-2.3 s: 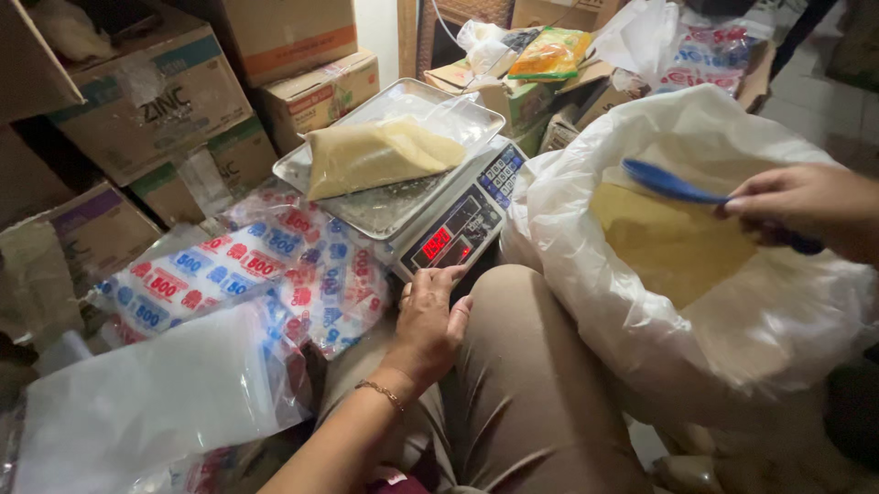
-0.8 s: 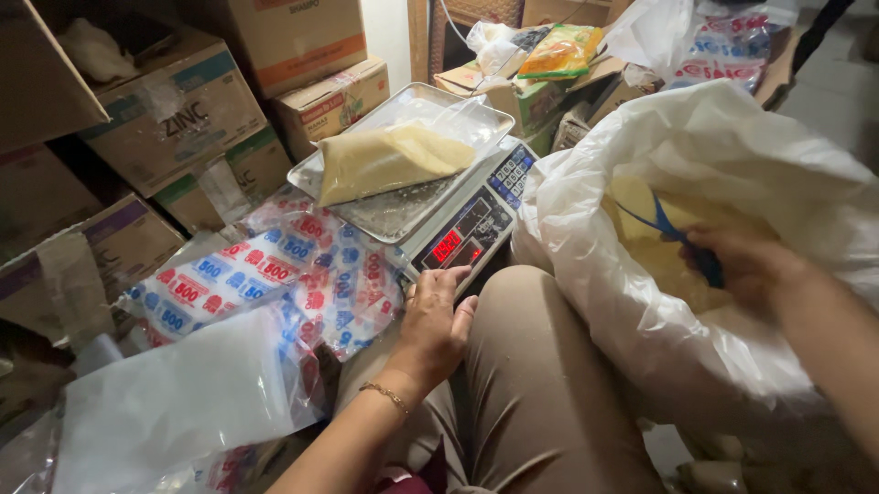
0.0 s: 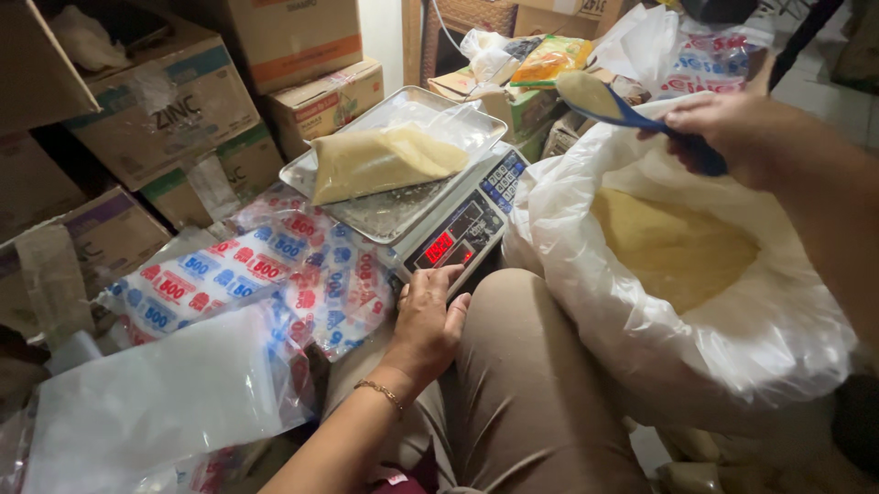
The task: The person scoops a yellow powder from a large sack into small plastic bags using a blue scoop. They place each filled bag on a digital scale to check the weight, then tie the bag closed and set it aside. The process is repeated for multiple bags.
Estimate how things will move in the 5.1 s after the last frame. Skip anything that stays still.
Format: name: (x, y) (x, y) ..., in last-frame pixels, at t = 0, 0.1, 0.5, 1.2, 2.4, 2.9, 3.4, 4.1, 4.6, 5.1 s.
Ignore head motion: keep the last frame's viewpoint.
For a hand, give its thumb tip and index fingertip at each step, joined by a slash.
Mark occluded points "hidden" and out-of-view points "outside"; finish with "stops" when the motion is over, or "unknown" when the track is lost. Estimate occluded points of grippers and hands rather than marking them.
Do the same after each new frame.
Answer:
blue plastic scoop: (632, 118) (606, 99) (557, 69) (530, 119) (521, 122) (548, 123) (619, 94) (636, 227) (614, 241) (653, 220)
left hand: (465, 298)/(457, 268) (458, 297)/(451, 267) (440, 295)/(431, 267) (432, 285)/(423, 259) (430, 290)/(421, 261) (434, 291)/(426, 265) (437, 293)/(429, 266) (454, 292)/(447, 263) (453, 290)/(445, 262) (465, 290)/(459, 261)
right hand: (670, 117)/(650, 133) (644, 94)/(626, 108) (580, 66)/(571, 79) (550, 118)/(540, 127) (554, 117)/(548, 122) (568, 134)/(566, 140) (652, 108)/(633, 124) (652, 237)/(659, 234) (627, 237)/(624, 252) (684, 229)/(674, 247)

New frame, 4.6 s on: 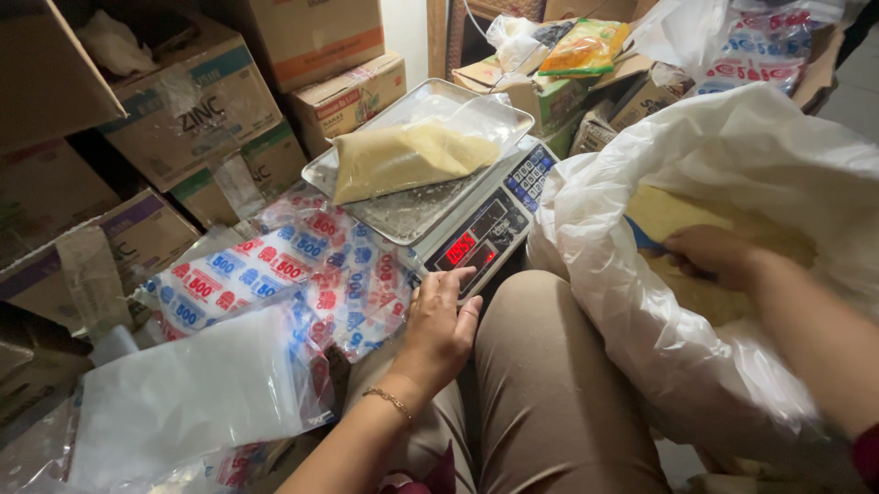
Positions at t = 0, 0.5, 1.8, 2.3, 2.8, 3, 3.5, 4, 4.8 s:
blue plastic scoop: (651, 244) (698, 226) (579, 56) (568, 122) (529, 132) (499, 131) (506, 131) (543, 131) (531, 135)
left hand: (475, 300)/(467, 269) (488, 300)/(482, 268) (456, 301)/(447, 273) (458, 293)/(450, 266) (457, 294)/(449, 266) (453, 293)/(444, 264) (452, 296)/(444, 269) (459, 299)/(451, 272) (459, 300)/(452, 274)
right hand: (666, 240)/(662, 256) (733, 236)/(721, 256) (602, 55)/(593, 75) (589, 120)/(585, 134) (549, 130)/(548, 144) (514, 123)/(516, 134) (528, 128)/(532, 135) (569, 123)/(568, 140) (552, 132)/(557, 141)

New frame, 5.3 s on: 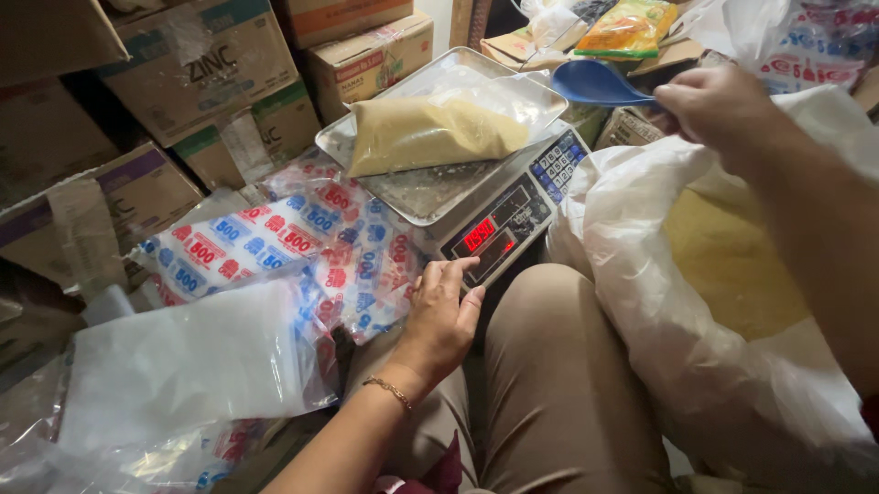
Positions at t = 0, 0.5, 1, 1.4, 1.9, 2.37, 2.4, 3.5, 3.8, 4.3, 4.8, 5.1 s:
blue plastic scoop: (625, 93) (767, 194) (754, 243) (708, 237) (704, 242) (791, 234) (802, 228) (601, 107) (565, 107) (636, 101) (810, 185) (814, 233)
left hand: (478, 290)/(472, 260) (493, 302)/(490, 271) (503, 317)/(504, 294) (499, 320)/(501, 299) (500, 320)/(503, 302) (504, 319)/(508, 301) (504, 318)/(507, 300) (452, 306)/(455, 289) (447, 305)/(450, 288) (458, 308)/(463, 291) (471, 312)/(477, 298) (481, 314)/(487, 298)
right hand: (665, 96)/(661, 116) (813, 206)/(788, 226) (786, 256)/(766, 269) (728, 248)/(724, 255) (728, 237)/(713, 251) (852, 244)/(824, 250) (866, 240)/(836, 246) (624, 99)/(620, 114) (588, 105)/(587, 112) (681, 95)/(673, 112) outside/(840, 205) outside/(857, 254)

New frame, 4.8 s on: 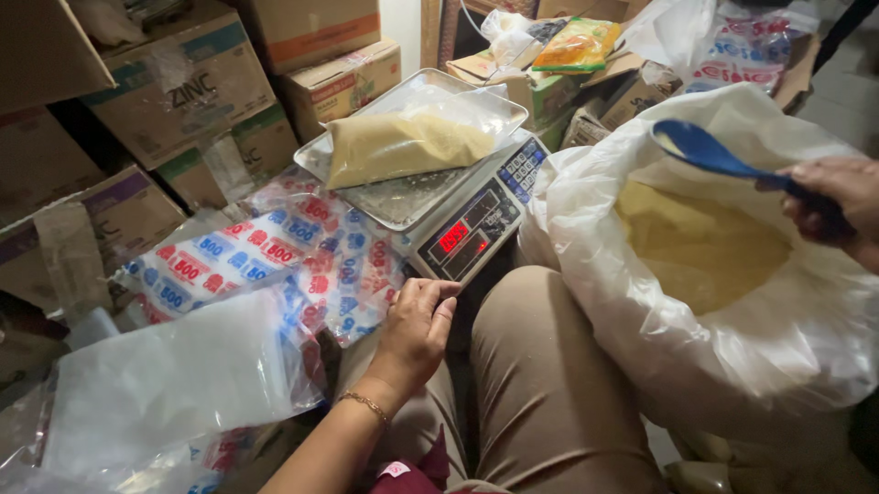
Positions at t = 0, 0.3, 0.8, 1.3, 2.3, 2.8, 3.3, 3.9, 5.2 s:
blue plastic scoop: (742, 169) (751, 212) (690, 232) (691, 251) stops
small clear bag of yellow powder: (413, 144) (413, 144) (413, 144) (413, 144) (414, 141) (368, 113) (458, 117) (611, 257) (704, 322)
left hand: (450, 302)/(455, 289) (459, 303)/(464, 289) (463, 301)/(469, 290) (456, 291)/(461, 283) (418, 287)/(426, 282) (392, 283)/(400, 276) (427, 286)/(415, 259) (541, 339)/(521, 257) (738, 205)/(671, 183)
right hand: (805, 171)/(773, 187) (818, 213)/(793, 229) (726, 228)/(719, 245) (576, 141)/(576, 121) (485, 105)/(493, 123) (425, 50)/(422, 45) outside (748, 188)/(747, 209) (871, 174)/outside

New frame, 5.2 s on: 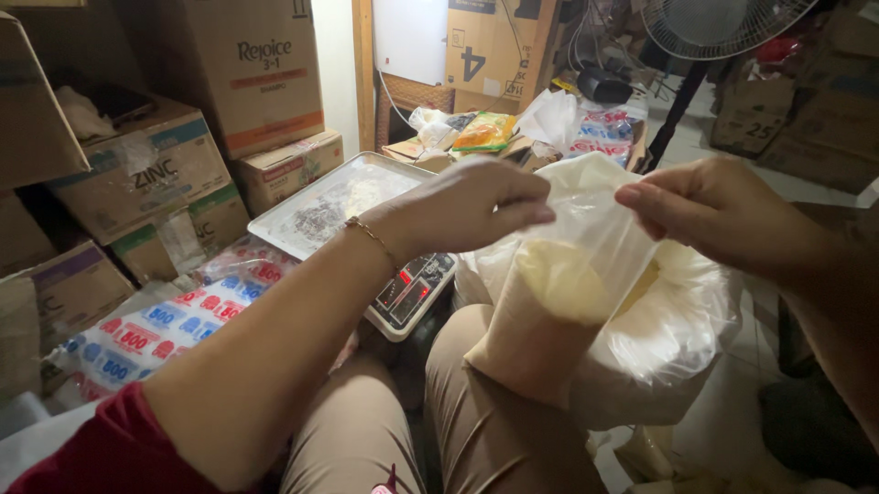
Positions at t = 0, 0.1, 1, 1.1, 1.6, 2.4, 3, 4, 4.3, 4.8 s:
small clear bag of yellow powder: (552, 302) (542, 296) (537, 287) (534, 290) (525, 294) (541, 299) (523, 307) (517, 315) (535, 322) (561, 288)
left hand: (550, 219)/(516, 212) (560, 194)/(528, 178) (557, 253)/(558, 220) (546, 230)/(540, 238) (520, 201)/(549, 209) (560, 207)/(583, 191) (577, 282)/(591, 275) (566, 279)/(540, 271) (567, 278)/(552, 271) (561, 284)/(548, 284)
right hand: (625, 198)/(651, 234) (620, 187)/(644, 221) (598, 180)/(605, 204) (590, 181)/(592, 193) (598, 167)/(593, 189) (570, 223)/(550, 217) (521, 189)/(514, 194) (581, 218)/(579, 222) (580, 257)/(566, 250) (559, 282)/(537, 284)

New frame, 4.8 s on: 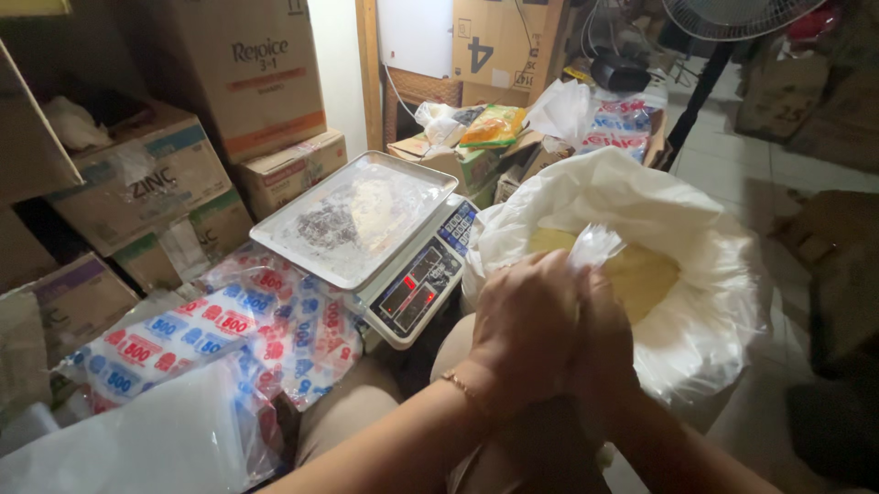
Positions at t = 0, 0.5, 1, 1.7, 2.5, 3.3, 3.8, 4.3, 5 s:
small clear bag of yellow powder: (582, 295) (533, 338) (562, 320) (506, 252) (421, 257) (470, 241) (546, 310) (541, 327) (555, 326)
left hand: (582, 287)/(567, 286) (538, 238)/(540, 258) (582, 229)/(588, 225) (528, 214)/(525, 210) (513, 236)/(510, 232) (573, 168)/(571, 166) (608, 196)/(603, 213) (590, 283)/(606, 277) (589, 259)/(578, 282)
right hand: (579, 283)/(554, 283) (547, 266)/(525, 257) (563, 312)/(555, 252) (473, 235)/(473, 214) (447, 231)/(436, 215) (508, 205)/(506, 179) (571, 221)/(553, 204) (529, 214)/(523, 215) (618, 175)/(615, 166)

